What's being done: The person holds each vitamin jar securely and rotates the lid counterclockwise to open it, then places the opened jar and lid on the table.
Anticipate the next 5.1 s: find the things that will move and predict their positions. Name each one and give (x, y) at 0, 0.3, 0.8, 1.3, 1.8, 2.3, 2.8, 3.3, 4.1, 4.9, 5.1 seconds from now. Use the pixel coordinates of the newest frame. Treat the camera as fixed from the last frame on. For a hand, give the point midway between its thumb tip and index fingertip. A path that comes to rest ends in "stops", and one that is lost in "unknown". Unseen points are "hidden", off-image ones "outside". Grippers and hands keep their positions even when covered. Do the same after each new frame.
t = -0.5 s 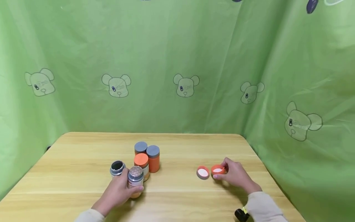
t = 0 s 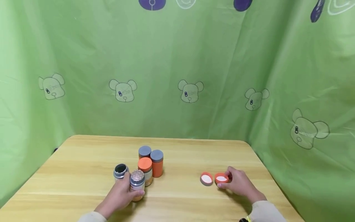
open white-label vitamin jar without seal: (121, 172) (118, 170) (114, 167) stops
white-label vitamin jar with foil seal: (138, 184) (134, 183) (130, 179) stops
white-label vitamin jar with foil seal: (146, 174) (146, 174) (146, 174) (146, 174) (146, 174) (146, 174) (147, 176) (151, 179) (160, 187) stops
orange jar lid with white liner: (145, 163) (145, 163) (145, 163) (145, 163) (145, 163) (145, 163) (146, 163) (151, 166) (159, 175) stops
left hand: (147, 183) (145, 182) (140, 177) (140, 175) (140, 173) (143, 160) (156, 164) (161, 168) (171, 177) (169, 181) (172, 181)
right hand: (228, 181) (229, 182) (226, 180) (226, 179) (226, 178) (219, 167) (199, 167) (192, 168) (190, 168) (186, 169) (183, 169)

